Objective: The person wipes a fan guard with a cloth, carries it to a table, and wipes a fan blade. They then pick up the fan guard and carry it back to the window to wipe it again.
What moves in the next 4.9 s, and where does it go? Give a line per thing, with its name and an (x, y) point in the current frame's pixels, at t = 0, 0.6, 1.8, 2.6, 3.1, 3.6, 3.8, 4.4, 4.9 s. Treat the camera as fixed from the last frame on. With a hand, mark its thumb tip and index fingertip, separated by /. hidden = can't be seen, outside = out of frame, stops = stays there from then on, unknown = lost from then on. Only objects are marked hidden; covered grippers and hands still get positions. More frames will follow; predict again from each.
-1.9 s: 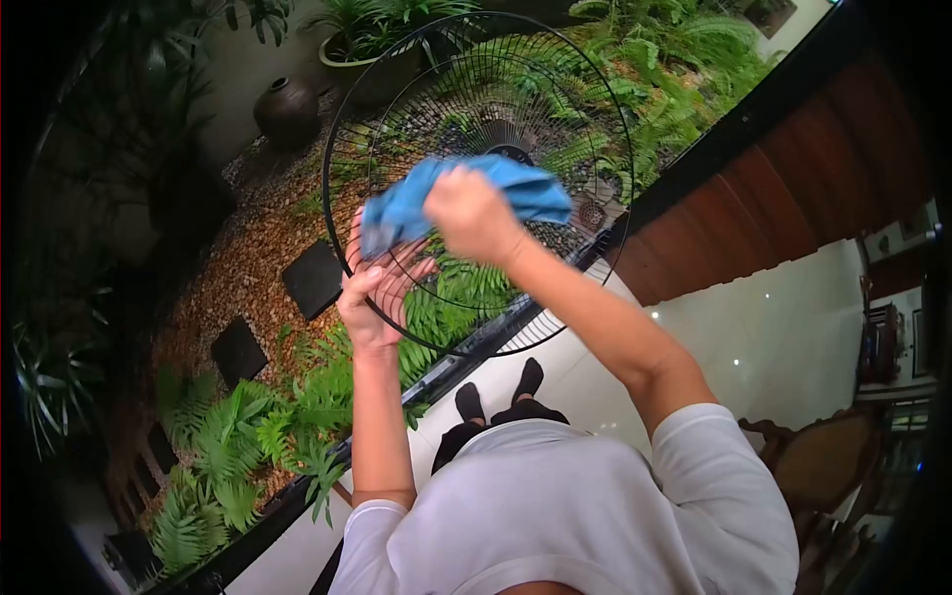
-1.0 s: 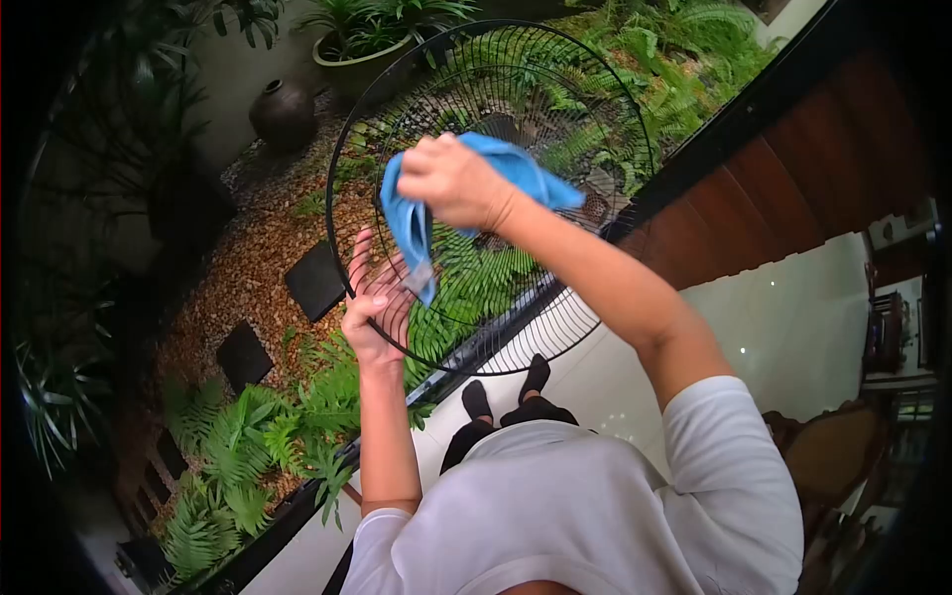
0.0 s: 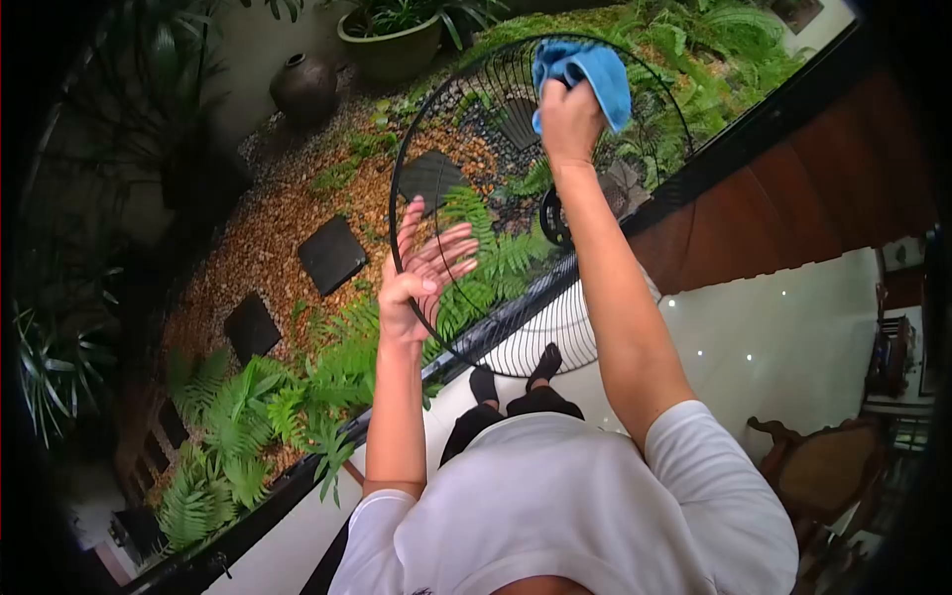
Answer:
black wire fan guard with open hub: (556, 213) (454, 198) (490, 181) (489, 174) (499, 216) (461, 201) (451, 195) (736, 282) (760, 384)
blue cloth: (583, 79) (536, 299) (522, 165) (578, 215) (542, 93) (378, 273) (534, 267) (776, 175) (744, 480)
left hand: (432, 283)/(426, 197) (297, 257)/(319, 217) (354, 262)/(347, 201) (363, 253)/(349, 190) (393, 262)/(372, 228) (335, 226)/(336, 200) (343, 246)/(333, 207) (645, 295)/(630, 204) (756, 356)/(748, 333)
right hand: (556, 75)/(571, 62) (542, 282)/(533, 273) (545, 147)/(544, 134) (605, 211)/(608, 201) (549, 112)/(571, 108) (407, 299)/(388, 280) (555, 255)/(547, 253) (780, 195)/(788, 187) (742, 491)/(750, 483)

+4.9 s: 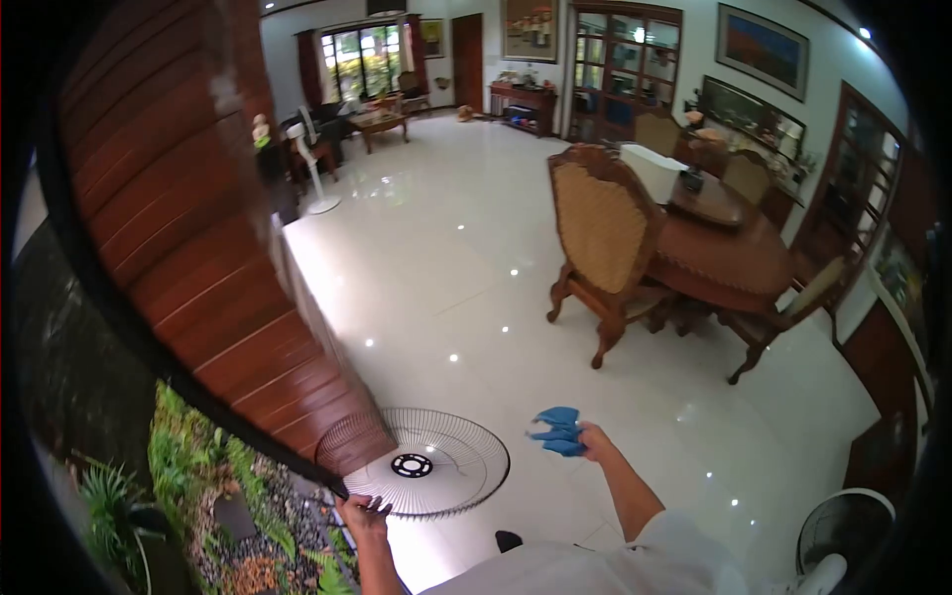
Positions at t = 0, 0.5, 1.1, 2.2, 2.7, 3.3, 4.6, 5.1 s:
black wire fan guard with open hub: (412, 464) (499, 389) (442, 251) (465, 168) (468, 117) (487, 103) (506, 105) (504, 101)
blue cloth: (558, 431) (548, 375) (465, 240) (461, 156) (506, 137) (500, 136) (498, 98) (512, 94)
left hand: (362, 495)/(349, 485) (457, 385)/(466, 387) (401, 261)/(394, 254) (455, 164)/(448, 161) (434, 102)/(431, 105) (464, 92)/(469, 92) (483, 105)/(488, 103) (481, 101)/(486, 99)
right hand: (572, 432)/(565, 419) (562, 390)/(556, 369) (471, 233)/(461, 231) (459, 152)/(461, 152) (507, 137)/(502, 137) (504, 137)/(499, 135) (500, 100)/(500, 96) (513, 95)/(516, 91)

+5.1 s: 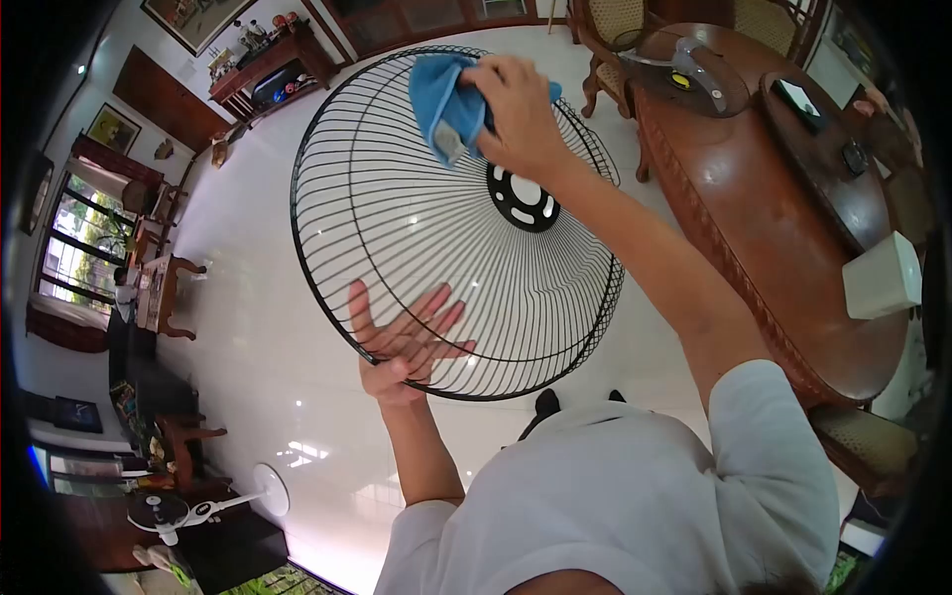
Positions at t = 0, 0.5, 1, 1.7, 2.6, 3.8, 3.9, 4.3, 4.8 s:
black wire fan guard with open hub: (491, 211) (464, 225) (475, 226) (482, 238) (402, 223) (779, 260) (782, 269) (776, 250) (774, 218)
blue cloth: (458, 104) (453, 275) (466, 344) (363, 136) (533, 106) (795, 322) (792, 321) (778, 309) (836, 353)
left hand: (398, 365)/(354, 277) (373, 357)/(335, 292) (364, 374)/(323, 295) (361, 383)/(332, 300) (294, 440)/(281, 367) (738, 286)/(787, 307) (746, 264)/(782, 292) (756, 217)/(778, 242) (721, 199)/(741, 221)
right hand: (468, 110)/(471, 76) (479, 298)/(465, 275) (479, 329)/(475, 324) (335, 190)/(310, 178) (535, 87)/(531, 80) (836, 309)/(817, 295) (830, 312)/(810, 287) (812, 307)/(801, 296) (864, 348)/(854, 334)

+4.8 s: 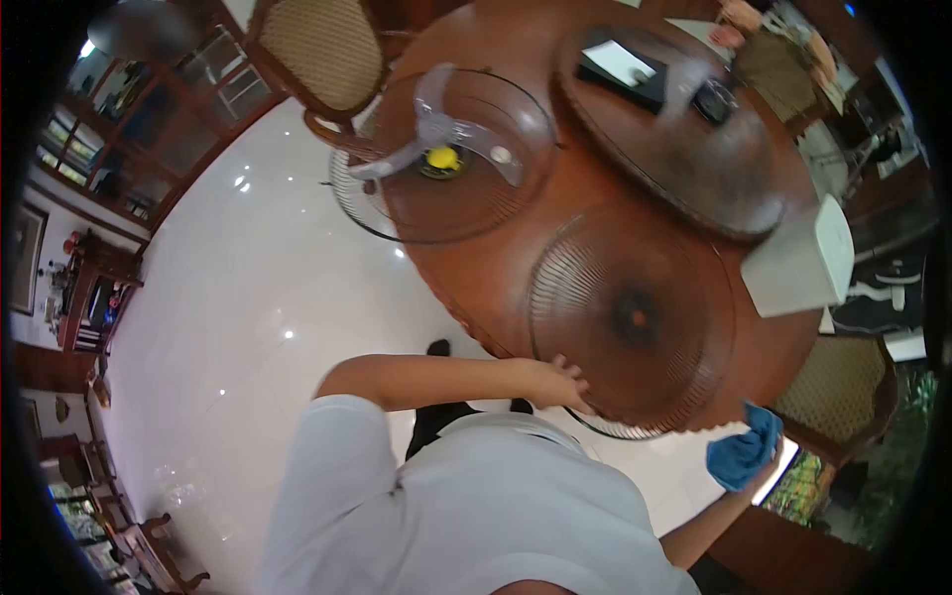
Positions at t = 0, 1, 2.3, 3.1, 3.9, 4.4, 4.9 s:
blue cloth: (744, 451) (668, 359) (568, 174) (481, 66) outside (290, 49) outside
translucent three-wing fan blade: (434, 129) (431, 108) (262, 40) outside (360, 47) (362, 68) (265, 105)
left hand: (552, 404)/(588, 408) (432, 123)/(425, 83) (279, 51)/(236, 12) (258, 3)/outside (349, 78)/outside (328, 93)/(375, 53) (242, 135)/(263, 79)
right hand: (779, 433)/(766, 415) (744, 335)/(739, 323) (566, 155)/(564, 136) (501, 62)/(488, 34) unknown

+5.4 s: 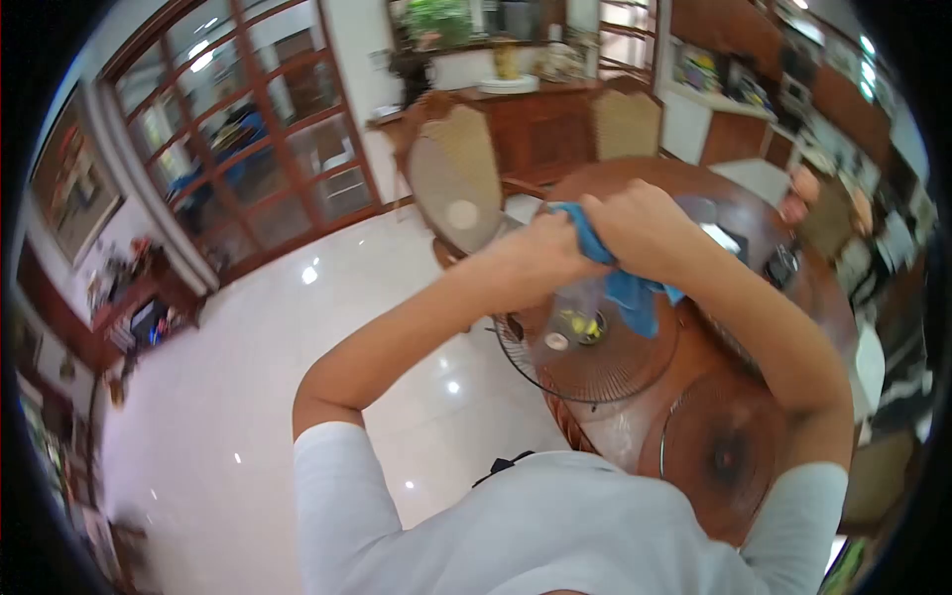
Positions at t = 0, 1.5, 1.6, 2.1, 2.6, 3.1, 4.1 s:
blue cloth: (622, 275) (591, 294) (591, 291) (609, 340) (541, 406) (574, 497) (409, 347)
translucent three-wing fan blade: (543, 245) (537, 274) (529, 273) (368, 264) (501, 335) (515, 454) (369, 331)
left hand: (561, 274)/(608, 262) (545, 299)/(538, 246) (542, 297)/(526, 246) (367, 253)/(364, 251) (494, 340)/(480, 315) (529, 471)/(537, 435) (368, 343)/(382, 311)
right hand: (614, 247)/(609, 221) (569, 301)/(562, 277) (575, 292)/(569, 273) (593, 321)/(592, 310) (522, 391)/(523, 366) (553, 489)/(558, 475) (407, 357)/(422, 339)

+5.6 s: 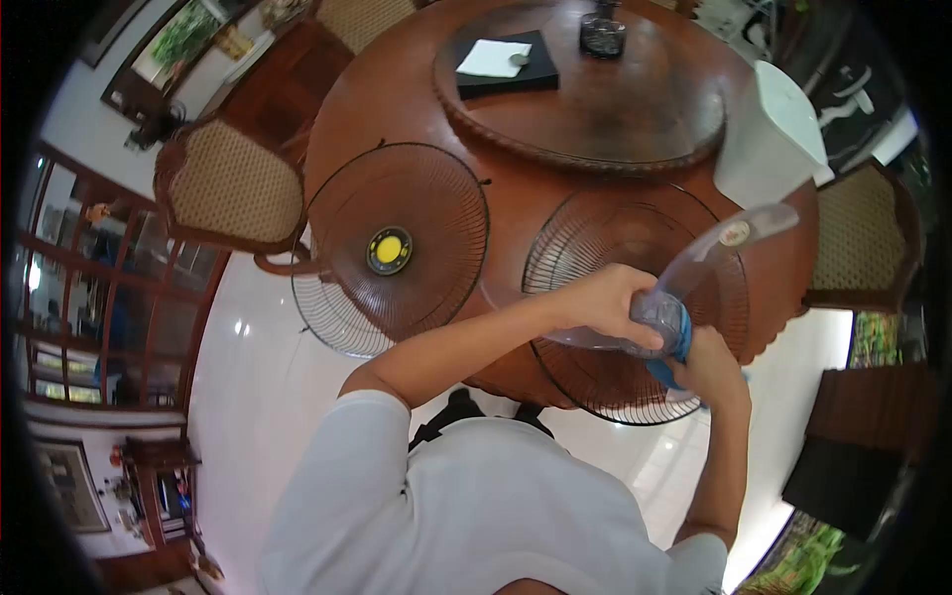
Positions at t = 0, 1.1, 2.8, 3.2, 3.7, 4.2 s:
blue cloth: (672, 354) (724, 476) outside (673, 562) (757, 554) (877, 462)
translucent three-wing fan blade: (653, 323) (652, 306) (630, 263) (630, 263) hidden hidden
black wire fan guard with yellow center: (390, 250) (390, 250) (507, 205) (893, 289) (901, 406) (899, 333)
left hand: (652, 337)/(653, 304) (659, 287)/(654, 291) (252, 317)/(287, 272) (872, 310)/(870, 301) (919, 356)/(914, 359) (916, 310)/(910, 306)
right hand: (667, 358)/(674, 345) (739, 465)/(747, 452) outside (681, 567)/(685, 559) (761, 565)/(761, 564) (883, 467)/(881, 466)

